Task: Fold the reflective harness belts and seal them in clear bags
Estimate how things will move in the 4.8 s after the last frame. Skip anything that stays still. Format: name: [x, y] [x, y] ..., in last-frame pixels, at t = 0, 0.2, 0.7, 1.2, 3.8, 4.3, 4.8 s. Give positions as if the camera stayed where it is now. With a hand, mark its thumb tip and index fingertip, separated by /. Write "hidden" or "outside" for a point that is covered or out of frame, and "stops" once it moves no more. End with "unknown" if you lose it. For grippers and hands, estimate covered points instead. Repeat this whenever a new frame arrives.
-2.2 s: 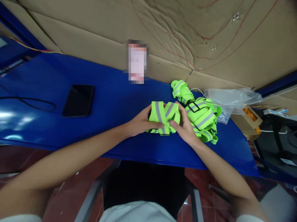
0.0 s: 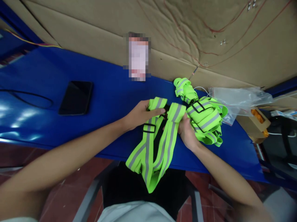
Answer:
neon green reflective harness belt: [157, 139] [155, 141] [161, 140] [159, 138] hidden [156, 143] [160, 152]
left hand: [167, 111]/[165, 109] [167, 106]/[166, 108] [165, 113]/[167, 103] [166, 120]/[167, 108] unknown
right hand: [181, 117]/[173, 107] [167, 126]/[182, 102] [184, 111]/[182, 118] [183, 117]/[180, 103] unknown

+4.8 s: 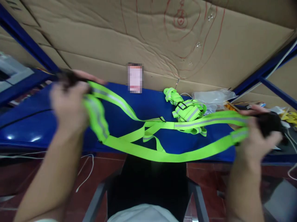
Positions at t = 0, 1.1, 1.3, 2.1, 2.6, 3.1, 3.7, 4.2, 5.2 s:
neon green reflective harness belt: [153, 131] [158, 129] [158, 130] [154, 115] [154, 120] [157, 124] [154, 113] [150, 141] [154, 136]
left hand: [115, 91]/[122, 87] [152, 113]/[170, 105] [158, 114]/[176, 98] [172, 93]/[171, 90] [163, 118]/[165, 105] [169, 107]/[174, 103] [171, 104]/[173, 76] [166, 128]/[182, 118] [163, 113]/[165, 111]
right hand: [242, 120]/[246, 106] [172, 114]/[163, 107] [173, 116]/[160, 100] [173, 114]/[172, 48] [181, 91]/[175, 90] [174, 97]/[169, 94] [173, 106]/[147, 71] [160, 92]/[143, 90] [166, 116]/[165, 102]

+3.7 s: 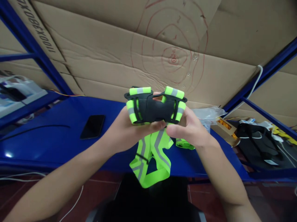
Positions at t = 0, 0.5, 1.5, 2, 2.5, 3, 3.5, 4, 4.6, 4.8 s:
neon green reflective harness belt: [155, 133] [151, 155] [153, 152] [150, 155] [153, 154] [152, 153] [155, 148] [156, 141] [160, 145] [162, 139]
left hand: [167, 125]/[168, 105] [164, 144]/[176, 136] [161, 129]/[163, 128] [162, 129]/[164, 128] [159, 128]/[168, 134] [161, 134]/[164, 131] [159, 133]/[165, 129] [160, 131]/[161, 122] [162, 139]/[161, 121] [162, 137]/[165, 124]
right hand: [167, 130]/[151, 104] [159, 118]/[146, 114] [164, 132]/[164, 119] [160, 129]/[158, 127] [163, 130]/[162, 125] [163, 134]/[166, 117] [163, 134]/[160, 126] [164, 131]/[167, 116] [161, 134]/[161, 126] [165, 130]/[166, 122]

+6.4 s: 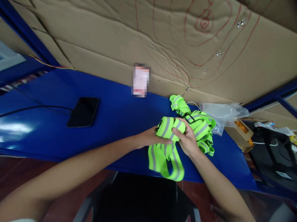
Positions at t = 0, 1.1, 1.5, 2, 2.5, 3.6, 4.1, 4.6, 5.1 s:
neon green reflective harness belt: [168, 143] [166, 145] [165, 145] [165, 146] [171, 144] [166, 138] [166, 132] stops
left hand: [173, 143]/[174, 133] [171, 142]/[174, 136] [171, 140]/[174, 137] [174, 144]/[176, 137] [162, 134]/[172, 121] [173, 138]/[173, 129] [169, 137]/[172, 120] [165, 135]/[176, 122] [167, 135]/[174, 120]
right hand: [172, 129]/[173, 119] [167, 134]/[169, 123] [168, 133]/[170, 122] [171, 134]/[173, 123] [171, 140]/[165, 135] [177, 127]/[176, 115] [181, 128]/[165, 124] [183, 121]/[163, 126] [180, 133]/[158, 134]

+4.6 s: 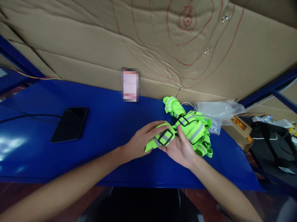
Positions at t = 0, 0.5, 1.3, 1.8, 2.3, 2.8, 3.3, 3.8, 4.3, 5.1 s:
neon green reflective harness belt: [161, 137] [159, 138] [151, 125] [153, 129] [148, 124] [147, 123] [147, 118] [149, 119] [154, 124] [158, 123]
clear zip bag: hidden hidden [172, 99] [167, 106] [165, 100] [164, 102] [164, 107] [164, 114] [173, 116] [175, 116]
left hand: [159, 142]/[168, 127] [160, 141]/[165, 125] [157, 126]/[157, 120] [161, 133]/[156, 119] [156, 123]/[152, 114] [154, 121]/[146, 113] [152, 121]/[143, 114] [153, 122]/[145, 112] [157, 125]/[150, 119] [154, 121]/[155, 117]
right hand: [176, 125]/[155, 132] [173, 139]/[150, 141] [177, 113]/[176, 112] [171, 117]/[167, 116] [169, 122]/[166, 118] [165, 124]/[166, 124] [154, 129]/[155, 131] [152, 132]/[151, 135] [160, 124]/[164, 113] [161, 122]/[166, 115]

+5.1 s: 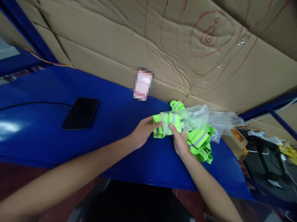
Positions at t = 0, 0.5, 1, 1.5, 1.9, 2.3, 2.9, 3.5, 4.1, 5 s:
neon green reflective harness belt: [167, 124] [172, 123] [174, 123] [183, 132] [175, 124] [158, 126] [153, 128] [152, 131] [153, 136] [156, 145]
clear zip bag: [184, 120] [183, 122] [183, 123] [181, 130] [172, 126] [161, 123] [154, 125] [153, 129] [155, 133] [157, 143]
left hand: [166, 122]/[165, 118] [165, 122]/[168, 117] [163, 118]/[165, 117] [161, 117]/[168, 122] [160, 126]/[165, 105] [165, 121]/[159, 115] [159, 108]/[161, 110] [159, 109]/[159, 117] [163, 113]/[163, 121] [167, 123]/[164, 129]
right hand: [170, 124]/[173, 117] [165, 128]/[167, 119] [166, 128]/[169, 119] unknown

